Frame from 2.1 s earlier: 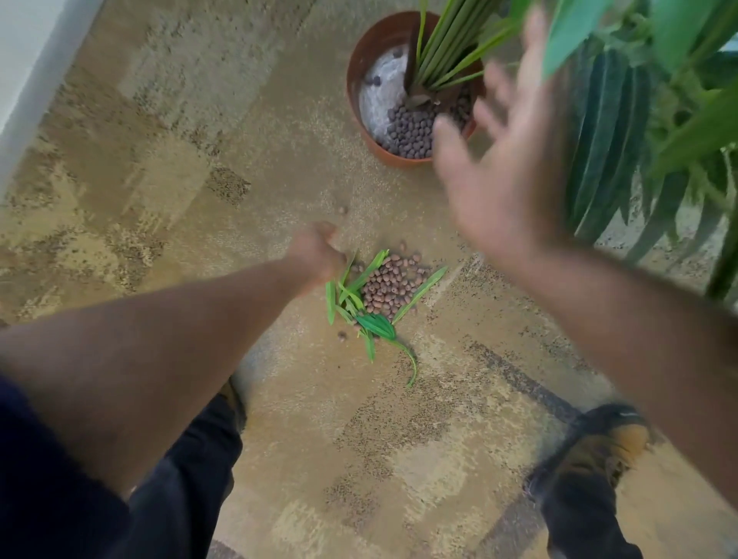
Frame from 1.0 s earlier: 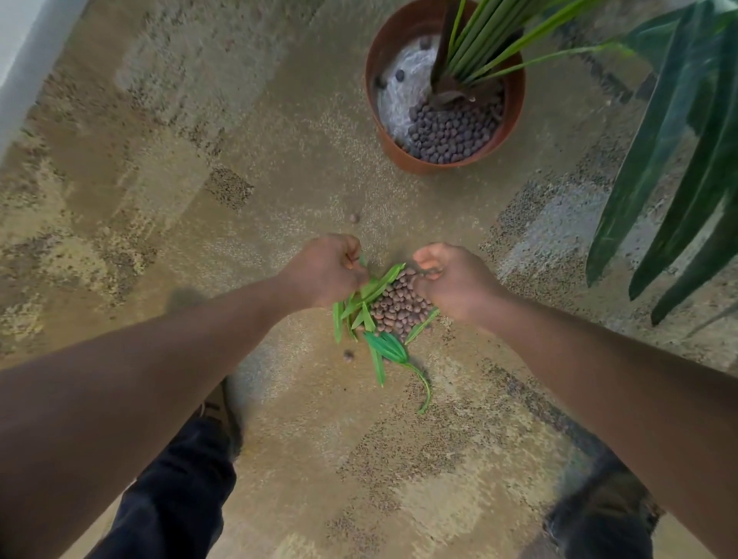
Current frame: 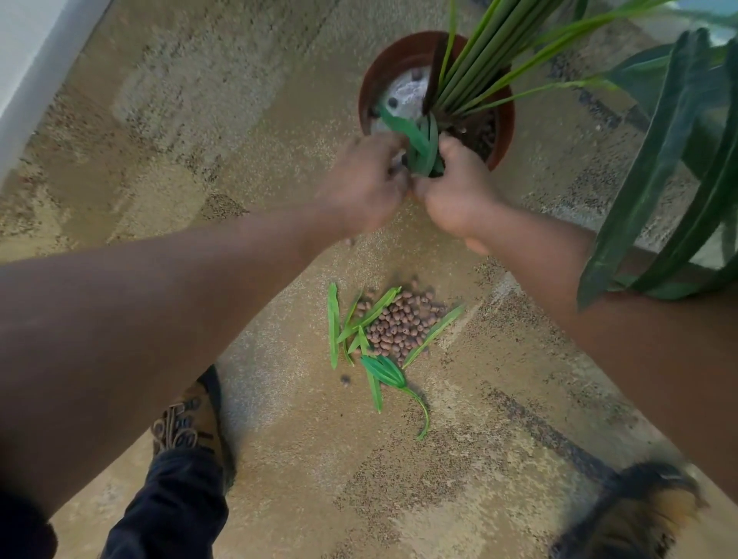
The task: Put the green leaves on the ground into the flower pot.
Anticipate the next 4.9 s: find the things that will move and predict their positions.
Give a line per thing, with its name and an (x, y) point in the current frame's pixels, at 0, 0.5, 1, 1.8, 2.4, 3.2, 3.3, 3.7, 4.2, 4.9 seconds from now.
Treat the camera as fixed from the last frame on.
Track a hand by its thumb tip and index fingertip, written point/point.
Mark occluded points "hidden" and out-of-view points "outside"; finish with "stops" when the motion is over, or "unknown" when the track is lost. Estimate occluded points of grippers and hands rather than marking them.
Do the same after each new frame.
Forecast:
long straight green leaf: (333, 325) (333, 325) (333, 325) (333, 325) (338, 321) (349, 281) (352, 260) (398, 146) (397, 106) (394, 132)
long green leaf blade: (370, 315) (370, 315) (370, 315) (370, 315) (373, 312) (417, 283) (423, 266) (516, 163) (486, 128) (469, 137)
left hand: (407, 169)/(410, 143) (329, 253)/(349, 227) (337, 281)/(354, 248) (359, 211)/(366, 199) (336, 314)/(335, 309) (347, 286)/(355, 286) (355, 260)/(358, 255) (399, 129)/(387, 115) (407, 146)/(398, 102) (400, 196)/(405, 171)
right hand: (410, 176)/(414, 146) (442, 244)/(431, 229) (397, 314)/(378, 279) (428, 239)/(418, 232) (403, 308)/(392, 288) (464, 267)/(453, 270) (479, 255)/(466, 253) (644, 146)/(648, 130) (482, 163)/(477, 137) (445, 214)/(437, 204)

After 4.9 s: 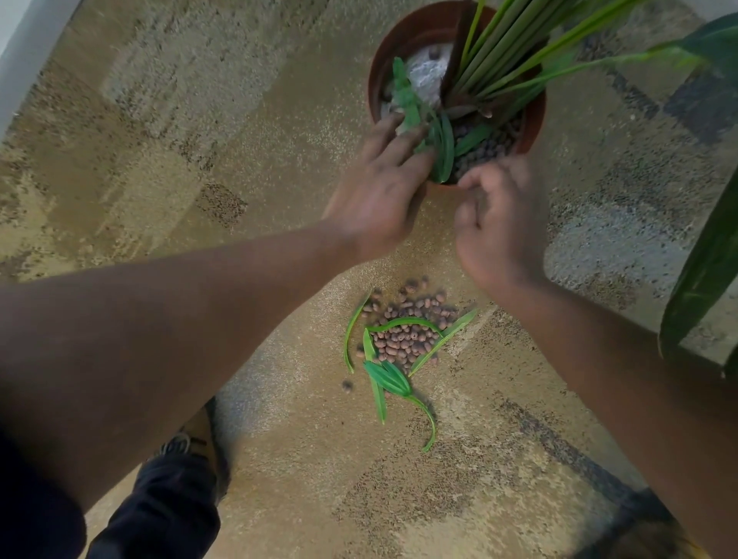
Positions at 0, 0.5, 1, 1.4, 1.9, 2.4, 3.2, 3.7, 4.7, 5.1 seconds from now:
slender green leaf: (349, 330) (354, 319) (349, 326) (375, 287) (404, 72) (416, 124) (416, 137) (416, 137) hidden hidden
long light green leaf: (444, 340) (441, 342) (439, 350) (459, 335) (452, 128) (432, 130) (435, 139) (435, 139) (435, 139) hidden
short arched green leaf: (405, 322) (405, 322) (405, 322) (405, 322) (405, 322) (405, 322) (400, 331) (410, 314) (466, 134) (445, 157)
narrow pointed green leaf: (377, 388) (377, 388) (377, 388) (377, 388) (377, 388) (377, 388) (376, 386) (354, 379) (414, 167) (427, 116)
left hand: (412, 189)/(418, 161) (346, 316)/(349, 313) (347, 320)/(349, 316) (374, 291)/(366, 285) (394, 99)/(399, 99) (411, 147)/(414, 118) (368, 341)/(375, 332) (355, 336)/(364, 323) (364, 135)/(362, 111) (364, 93)/(356, 56)
right hand: (463, 211)/(454, 200) (449, 328)/(463, 302) (466, 329)/(466, 320) (491, 289)/(489, 290) (480, 156)/(487, 141) (452, 189)/(440, 160) (432, 348)/(418, 331) (422, 351)/(417, 332) (484, 204)/(486, 167) (459, 159)/(473, 119)

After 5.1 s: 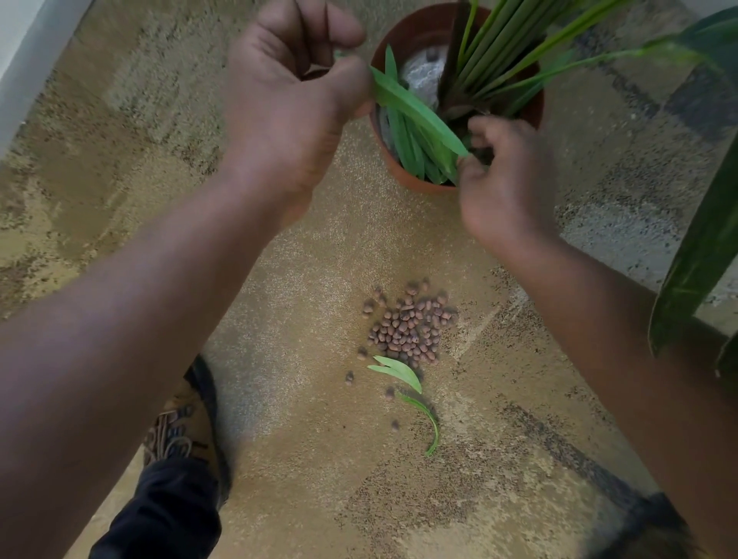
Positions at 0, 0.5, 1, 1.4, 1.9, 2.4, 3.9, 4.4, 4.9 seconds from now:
short arched green leaf: (444, 158) (412, 141) hidden hidden hidden hidden hidden hidden hidden
narrow pointed green leaf: (419, 112) (450, 113) (447, 146) (448, 137) (452, 153) stops
broad lobed green leaf: (397, 371) (397, 371) (397, 371) (397, 371) (397, 371) (397, 371) (411, 114) (413, 104) (413, 104)
left hand: (360, 94)/(351, 57) (400, 90)/(389, 75) (433, 142)/(423, 115) (441, 165)/(429, 147) (442, 195)/(430, 140) (396, 246)/(406, 215) (405, 189)/(402, 140) (378, 231)/(395, 178) (353, 372)/(354, 359)
right hand: (457, 159)/(471, 119) (473, 137)/(461, 137) (463, 183)/(462, 163) (452, 183)/(447, 180) (470, 176)/(459, 168) (457, 237)/(447, 234) (420, 169)/(425, 133) (435, 270)/(427, 266) (426, 423)/(422, 419)

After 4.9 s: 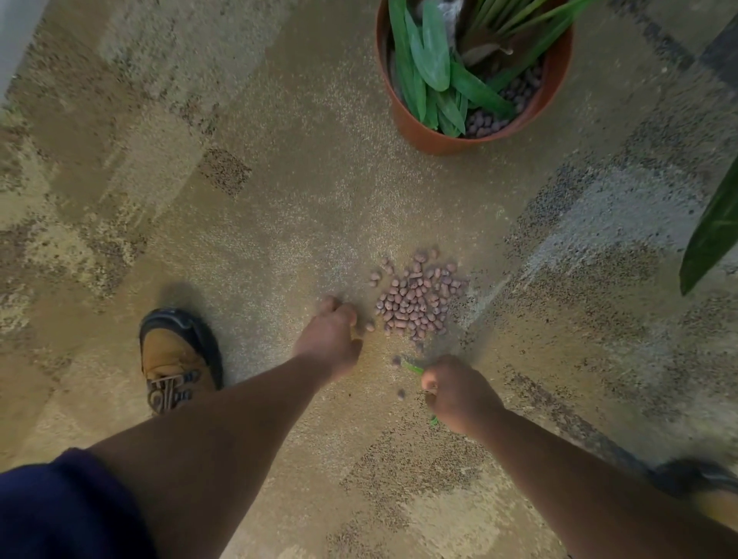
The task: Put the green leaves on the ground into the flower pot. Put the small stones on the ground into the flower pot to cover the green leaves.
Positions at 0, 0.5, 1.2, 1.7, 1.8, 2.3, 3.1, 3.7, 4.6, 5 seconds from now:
thin curved green leaf: (426, 380) (430, 288) (450, 50) (447, 49) (446, 48) (437, 39) (440, 19) (434, 38) stops
left hand: (359, 340)/(360, 327) (371, 236)/(380, 232) (406, 165)/(404, 81) (410, 160)/(406, 79) (411, 158)/(405, 79) (409, 163)/(408, 78) (405, 166)/(408, 81) (386, 215)/(405, 138) (369, 281)/(385, 283) (367, 267)/(386, 266)
right hand: (432, 391)/(428, 388) (420, 294)/(420, 298) (427, 118)/(429, 57) (436, 125)/(435, 87) (423, 129)/(425, 102) (437, 67)/(440, 79) (437, 75)/(436, 72) (441, 249)/(436, 223) (441, 292)/(443, 281) (431, 299)/(434, 299)

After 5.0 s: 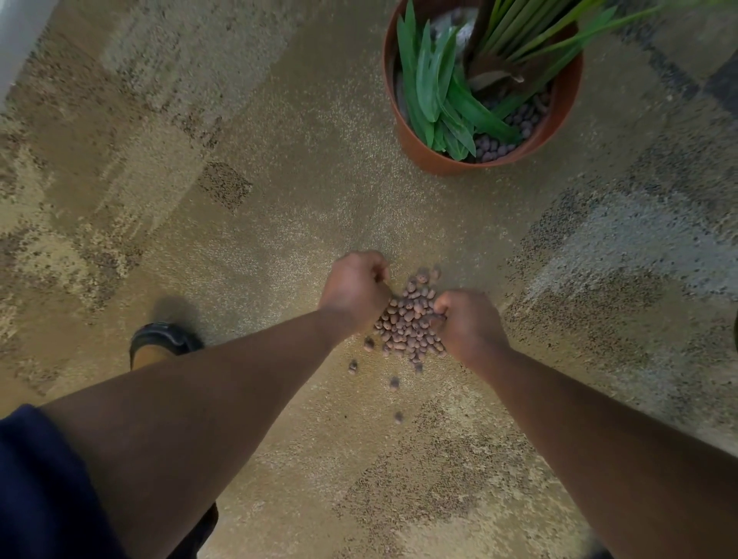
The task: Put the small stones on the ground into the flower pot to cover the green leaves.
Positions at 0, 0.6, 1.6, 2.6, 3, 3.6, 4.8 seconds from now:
left hand: (367, 287)/(387, 287) (416, 222)/(427, 214) (450, 128)/(452, 109) (387, 292)/(395, 258) (390, 295)/(400, 287) (389, 291)/(395, 294) (420, 179)/(430, 132)
right hand: (432, 321)/(435, 321) (436, 332)/(435, 324) (474, 220)/(483, 202) (437, 300)/(436, 268) (410, 299)/(406, 280) (417, 296)/(416, 282) (485, 165)/(487, 146)

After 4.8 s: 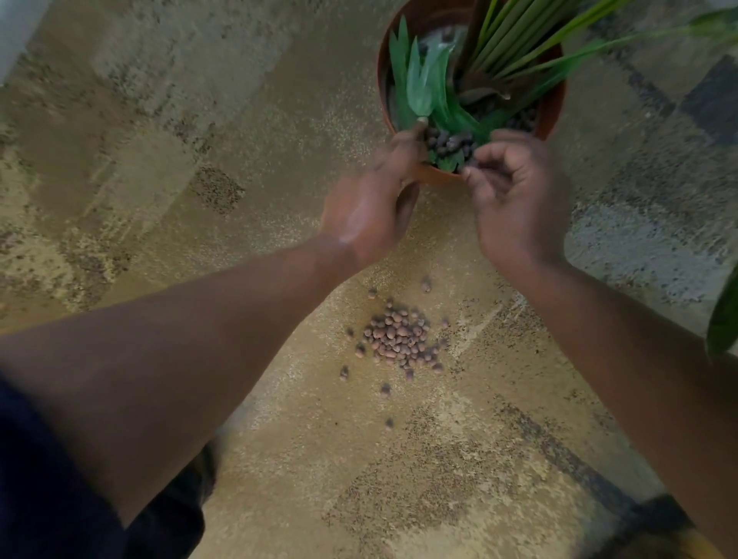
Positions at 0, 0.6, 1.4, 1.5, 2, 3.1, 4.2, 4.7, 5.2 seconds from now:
pile of small brown stones: (399, 337) (399, 337) (397, 349) stops
left hand: (412, 188)/(421, 143) (388, 312)/(401, 297) (382, 326)/(387, 319) (383, 329)/(388, 316) (388, 286)/(395, 282) (375, 292)/(388, 264) (358, 349)/(377, 333) (360, 328)/(370, 328) (434, 128)/(450, 129)
right hand: (475, 175)/(476, 158) (418, 304)/(414, 282) (419, 338)/(413, 340) (422, 341)/(417, 341) (431, 286)/(434, 277) (443, 318)/(440, 295) (442, 366)/(434, 365) (435, 343)/(431, 337) (469, 146)/(471, 127)

